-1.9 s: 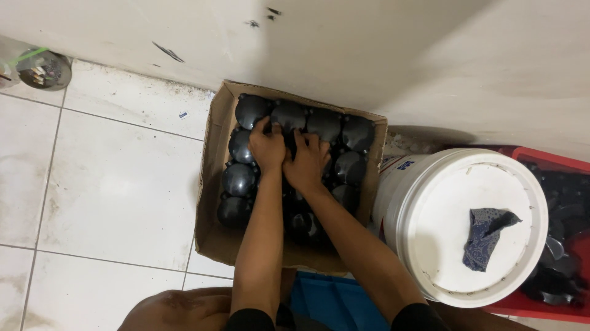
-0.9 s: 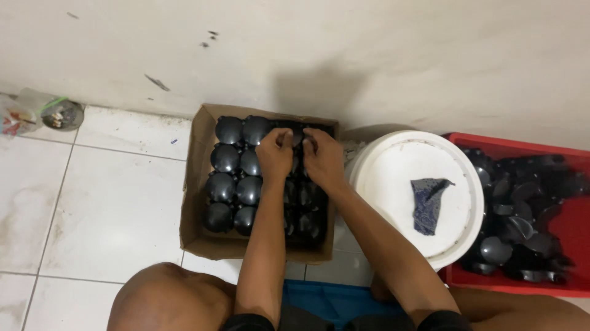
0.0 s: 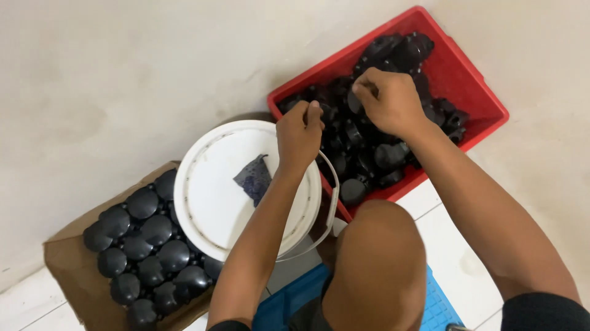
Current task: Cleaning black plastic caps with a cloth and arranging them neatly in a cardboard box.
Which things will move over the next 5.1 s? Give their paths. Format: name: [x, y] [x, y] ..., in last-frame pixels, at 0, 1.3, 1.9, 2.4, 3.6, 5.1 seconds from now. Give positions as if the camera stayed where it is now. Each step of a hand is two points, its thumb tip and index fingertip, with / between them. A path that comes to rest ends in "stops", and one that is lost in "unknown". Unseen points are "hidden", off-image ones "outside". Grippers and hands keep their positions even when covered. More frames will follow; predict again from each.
blue patterned cloth: [254, 178] [254, 178] [254, 178] [254, 178] [254, 178] [268, 199]
round black plastic cap: hidden [363, 92] [363, 92] [352, 89] [373, 81] [219, 194]
left hand: [314, 104]/[321, 115] [328, 137]/[318, 121] [342, 113]/[342, 110] [344, 84]/[337, 78] [360, 93]/[359, 80] [216, 225]/[213, 224]
right hand: [357, 83]/[359, 89] [342, 140]/[340, 129] [374, 127]/[369, 123] [360, 77]/[360, 84] [374, 77]/[389, 76] [247, 212]/[231, 188]

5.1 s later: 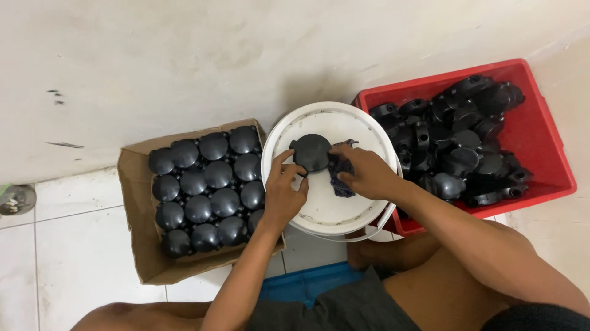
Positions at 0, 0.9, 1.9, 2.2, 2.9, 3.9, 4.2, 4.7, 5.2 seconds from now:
blue patterned cloth: [341, 175] [376, 137] [308, 166] [312, 155] [310, 154] [307, 163] [312, 164] [309, 156] [337, 159]
round black plastic cap: [312, 153] [322, 159] [320, 158] [317, 159] [312, 161] [316, 162] stops
left hand: [303, 177]/[304, 175] [319, 181]/[303, 143] [312, 178]/[290, 142] [314, 179]/[294, 143] [312, 180]/[293, 144] [315, 180]/[293, 143] [318, 184]/[296, 146] [319, 182]/[300, 145] [320, 182]/[307, 146]
right hand: [339, 175]/[330, 150] [386, 135]/[396, 133] [307, 207]/[303, 173] [309, 187]/[306, 153] [303, 180]/[304, 147] [304, 173]/[304, 148] [313, 147]/[320, 146] [305, 159]/[308, 147] [333, 154]/[341, 165]

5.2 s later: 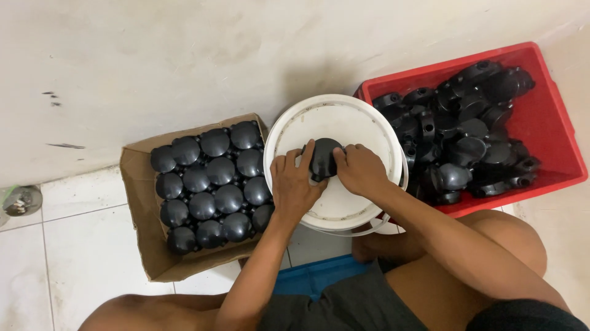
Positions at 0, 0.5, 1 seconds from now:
left hand: [325, 178]/[311, 142] [336, 174]/[307, 151] [336, 172]/[303, 150]
right hand: [337, 150]/[346, 160] [351, 151]/[351, 137] [347, 147]/[348, 144]

